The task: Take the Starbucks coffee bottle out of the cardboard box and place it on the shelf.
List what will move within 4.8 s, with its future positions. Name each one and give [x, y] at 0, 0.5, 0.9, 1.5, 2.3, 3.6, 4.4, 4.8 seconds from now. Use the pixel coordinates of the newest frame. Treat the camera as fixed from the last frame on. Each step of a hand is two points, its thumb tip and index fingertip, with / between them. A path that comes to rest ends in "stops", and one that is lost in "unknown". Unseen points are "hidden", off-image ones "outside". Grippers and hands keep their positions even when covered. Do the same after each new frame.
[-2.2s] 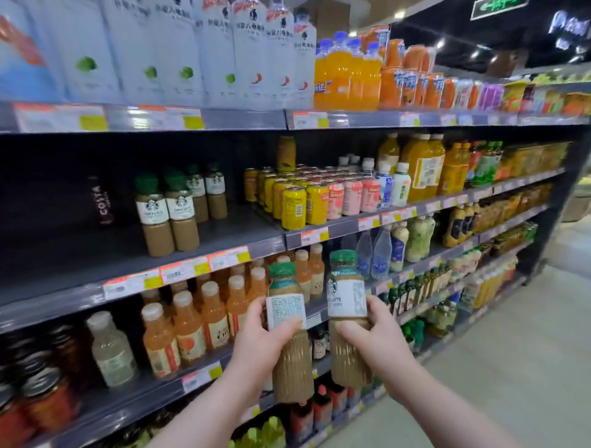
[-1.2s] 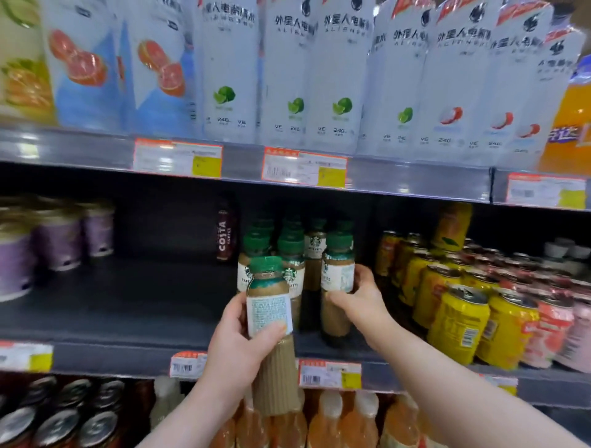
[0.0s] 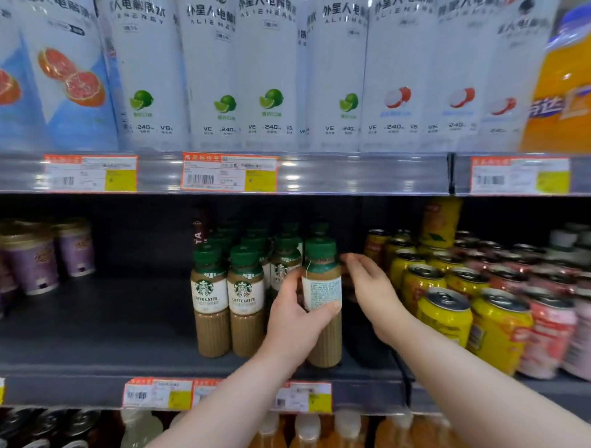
Starbucks coffee bottle with green cap: [322, 303] [330, 294] [324, 288] [318, 285] [316, 289] [316, 289] hidden hidden
left hand: [336, 306]/[320, 273] [312, 273]/[304, 242] [259, 280]/[250, 250] [261, 271]/[254, 237] [243, 290]/[234, 232] unknown
right hand: [346, 253]/[337, 252] [315, 268]/[338, 251] [308, 291]/[339, 251] [305, 299]/[324, 267] [303, 301]/[334, 249] unknown

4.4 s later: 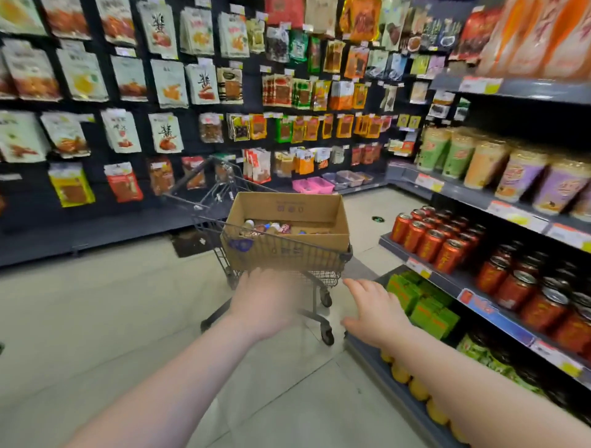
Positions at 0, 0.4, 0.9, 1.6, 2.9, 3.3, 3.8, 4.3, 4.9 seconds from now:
Starbucks coffee bottle with green cap: hidden [247, 229] [247, 229] [247, 229] [247, 229] [250, 230] [253, 233] [255, 218] [279, 196]
Starbucks coffee bottle with green cap: hidden [271, 232] [271, 232] [271, 232] [271, 232] [271, 236] [272, 236] [278, 220] [295, 195]
left hand: [297, 307]/[285, 265] [242, 266]/[230, 240] [255, 223]/[246, 205] [249, 203]/[246, 193] [256, 226]/[247, 224] [257, 230]/[246, 227] [258, 229]/[250, 224] [261, 216]/[254, 209] [284, 196]/[283, 185]
right hand: [339, 314]/[343, 273] [276, 264]/[274, 239] [280, 225]/[277, 208] [276, 206]/[281, 198] [265, 229]/[279, 227] [267, 231]/[281, 232] [268, 229]/[279, 234] [273, 216]/[283, 217] [293, 194]/[304, 189]

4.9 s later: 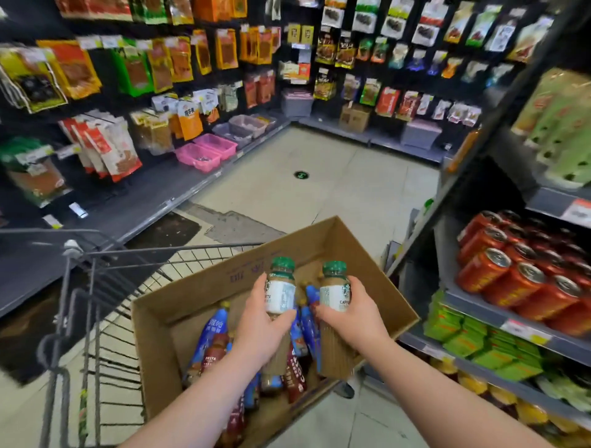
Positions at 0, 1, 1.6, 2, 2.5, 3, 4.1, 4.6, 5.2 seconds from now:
Starbucks coffee bottle with green cap: [277, 316] hidden hidden hidden hidden hidden outside outside outside
Starbucks coffee bottle with green cap: [335, 320] hidden hidden hidden hidden hidden outside outside outside

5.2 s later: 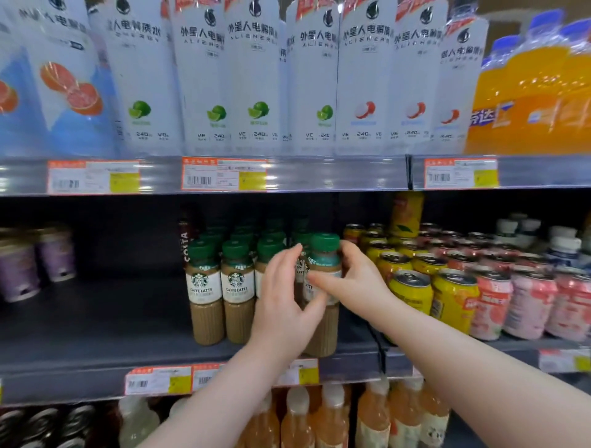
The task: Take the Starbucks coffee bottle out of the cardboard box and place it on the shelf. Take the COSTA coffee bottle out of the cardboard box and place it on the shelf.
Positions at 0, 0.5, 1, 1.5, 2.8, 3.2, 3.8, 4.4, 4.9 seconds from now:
Starbucks coffee bottle with green cap: [322, 294] [310, 292] [309, 288] [304, 287] hidden hidden hidden hidden hidden
left hand: [324, 287]/[301, 242] [282, 273]/[276, 228] [279, 275]/[275, 231] [279, 277]/[273, 233] outside unknown
right hand: [306, 273]/[320, 245] [297, 290]/[316, 252] [295, 298]/[314, 269] [290, 300]/[308, 271] outside unknown

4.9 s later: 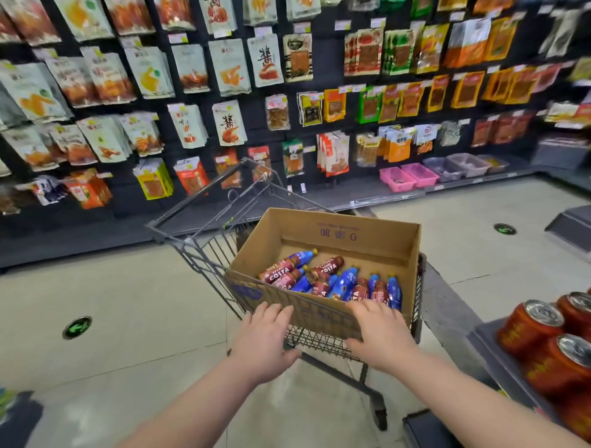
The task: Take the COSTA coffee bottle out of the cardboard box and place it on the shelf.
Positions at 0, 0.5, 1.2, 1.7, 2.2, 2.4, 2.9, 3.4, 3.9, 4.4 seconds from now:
dark red COSTA coffee bottle: [278, 272] [278, 272] [278, 272] [278, 272] [282, 271] [282, 272] [282, 260] [303, 228] [342, 254] outside
dark red COSTA coffee bottle: [319, 289] [319, 289] [319, 289] [319, 289] [318, 296] [318, 297] [323, 279] [331, 245] [357, 286] outside
left hand: [302, 344]/[292, 298] [271, 276]/[268, 248] [285, 258]/[282, 244] [285, 268]/[282, 256] [286, 277]/[280, 266] [286, 277]/[280, 266] [289, 260]/[286, 256] [309, 232]/[311, 222] [349, 261]/[359, 246] outside
right hand: [343, 332]/[344, 296] [309, 282]/[316, 260] [324, 276]/[331, 266] [318, 291]/[333, 286] [309, 295]/[331, 295] [308, 296]/[330, 296] [315, 275]/[334, 276] [325, 244]/[344, 240] [356, 277]/[386, 280] outside

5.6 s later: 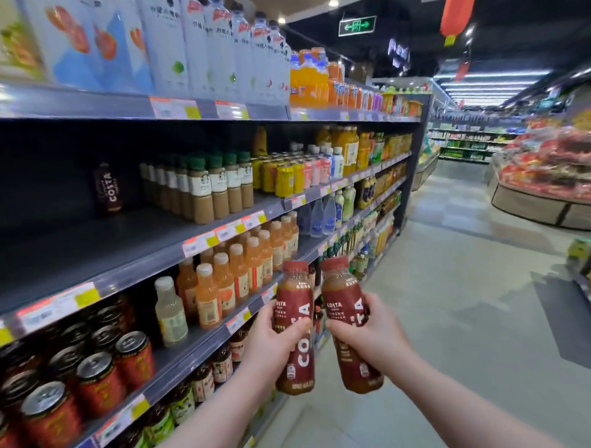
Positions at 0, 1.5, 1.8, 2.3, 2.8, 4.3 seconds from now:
dark red COSTA coffee bottle: [295, 327] [77, 205] [91, 196] [102, 197] [106, 194] [134, 184]
dark red COSTA coffee bottle: [350, 325] [134, 197] [133, 195] [130, 194] [131, 192] [156, 180]
left hand: [310, 320]/[292, 299] [87, 201]/[60, 190] [103, 191]/[81, 181] [115, 198]/[91, 187] [117, 198]/[93, 186] [132, 276]/[79, 249]
right hand: [324, 325]/[342, 304] [112, 200]/[134, 186] [115, 202]/[133, 184] [122, 215]/[128, 199] [123, 211]/[136, 194] [131, 267]/[115, 236]

